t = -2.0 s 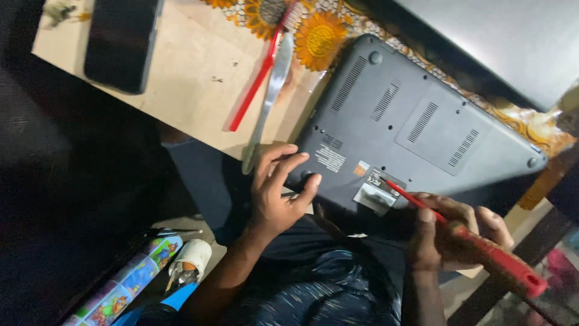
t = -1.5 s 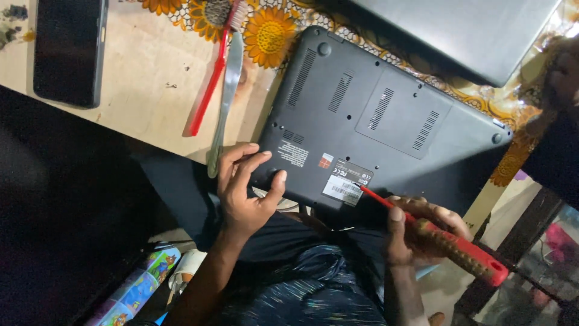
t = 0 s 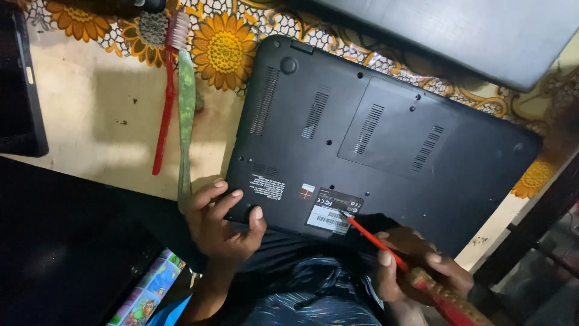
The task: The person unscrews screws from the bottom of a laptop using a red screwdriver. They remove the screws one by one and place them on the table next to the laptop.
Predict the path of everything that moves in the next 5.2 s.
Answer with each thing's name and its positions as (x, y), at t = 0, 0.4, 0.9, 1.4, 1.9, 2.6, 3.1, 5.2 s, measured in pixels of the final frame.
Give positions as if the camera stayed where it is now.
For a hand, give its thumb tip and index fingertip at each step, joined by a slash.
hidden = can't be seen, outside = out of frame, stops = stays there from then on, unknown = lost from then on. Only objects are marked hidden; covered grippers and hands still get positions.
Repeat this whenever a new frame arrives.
red screwdriver: (422, 281) (398, 270) (394, 261) (364, 261) (351, 256) (343, 273) (333, 278) (353, 288)
left hand: (254, 208)/(237, 194) (253, 208)/(234, 194) (251, 210)/(235, 195) (248, 212)/(236, 196) (263, 258)/(262, 241) (353, 304)/(356, 309) (338, 269)/(342, 235) (335, 236)/(350, 226)
right hand: (435, 257)/(410, 238) (364, 237)/(399, 240) (385, 247)/(381, 241) (341, 241)/(333, 226) (344, 236)/(334, 247) (362, 242)/(357, 235) (335, 322)/(302, 311) outside

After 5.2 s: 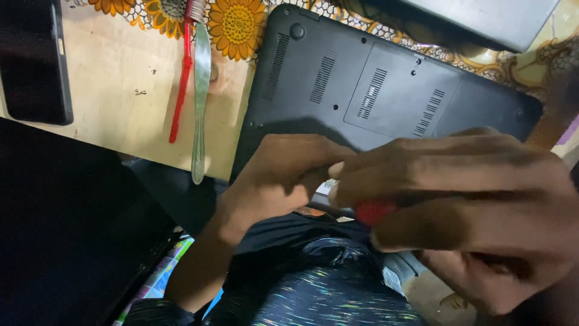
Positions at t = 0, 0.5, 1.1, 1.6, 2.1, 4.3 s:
red screwdriver: (364, 204) (355, 183) (377, 166) (373, 192) (367, 185) (416, 152)
left hand: (345, 179)/(359, 164) (347, 177)/(351, 165) (364, 162)/(358, 163) (352, 178)/(361, 167) (351, 174)/(359, 160) (375, 154)/(389, 118)

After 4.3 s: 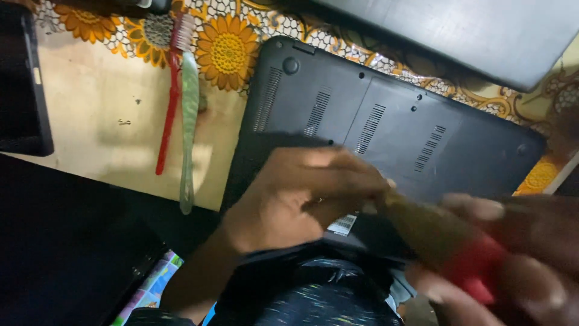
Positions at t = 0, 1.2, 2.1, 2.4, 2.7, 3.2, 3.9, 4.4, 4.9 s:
red screwdriver: (418, 226) hidden outside outside outside outside outside outside outside
left hand: (373, 218)/(389, 190) (326, 245)/(335, 222) (421, 250)/(395, 201) (427, 248)/(402, 199) (423, 246)/(399, 200) (520, 234)/(570, 219) (576, 247)/(566, 240) (560, 238)/(569, 233) (554, 234)/(550, 236)

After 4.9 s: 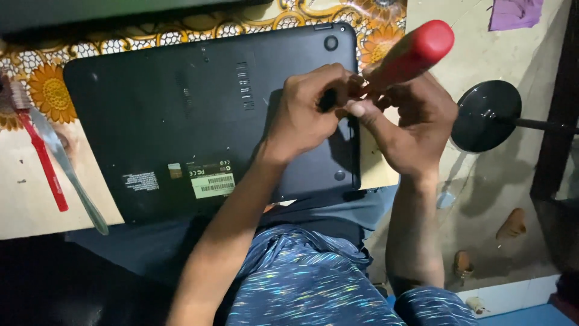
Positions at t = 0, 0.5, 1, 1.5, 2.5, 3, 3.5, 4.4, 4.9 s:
red screwdriver: (394, 70) (408, 75) (394, 75) (401, 84) (437, 90) (436, 95) (438, 95) (427, 81) (463, 93)
left hand: (357, 97)/(345, 101) (362, 100)/(351, 98) (356, 100)/(341, 105) (354, 99)/(333, 105) (339, 81)/(331, 79) (339, 83)/(333, 81) (338, 83)/(334, 80) (341, 83)/(336, 82) (345, 87)/(352, 84)
right hand: (359, 95)/(371, 78) (371, 91)/(374, 79) (365, 95)/(375, 73) (366, 93)/(373, 83) (381, 97)/(384, 83) (382, 100)/(385, 82) (384, 100)/(384, 83) (376, 99)/(386, 80) (399, 98)/(410, 88)

